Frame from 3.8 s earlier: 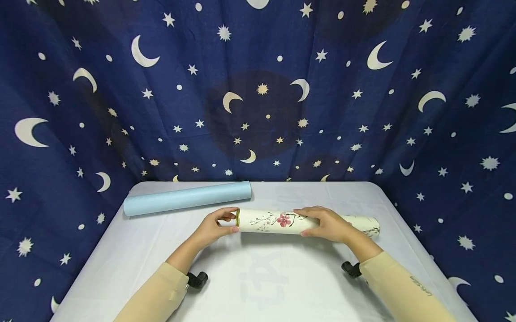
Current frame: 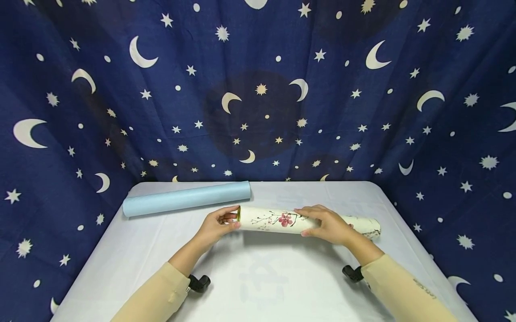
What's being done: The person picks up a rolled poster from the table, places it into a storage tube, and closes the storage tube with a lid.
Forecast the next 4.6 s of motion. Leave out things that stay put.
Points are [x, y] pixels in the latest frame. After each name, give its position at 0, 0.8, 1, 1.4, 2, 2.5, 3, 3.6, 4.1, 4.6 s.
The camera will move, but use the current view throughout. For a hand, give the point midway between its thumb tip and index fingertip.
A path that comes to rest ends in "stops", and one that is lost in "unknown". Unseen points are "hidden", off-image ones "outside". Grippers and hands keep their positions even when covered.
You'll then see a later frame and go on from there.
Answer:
white floral storage tube: [310, 224] [309, 224] [309, 223] [311, 223] [319, 215] [325, 209] [328, 204] [328, 199] [325, 198] [324, 198]
gold tube lid: [239, 215] [238, 215] [238, 216] [239, 220] [247, 212] [254, 203] hidden hidden hidden hidden
left hand: [248, 216] [247, 217] [246, 216] [248, 220] [236, 220] [222, 217] [212, 218] [203, 216] [201, 220] [200, 224]
right hand: [308, 223] [307, 224] [306, 223] [308, 225] [315, 216] [319, 208] [321, 202] [320, 196] stops

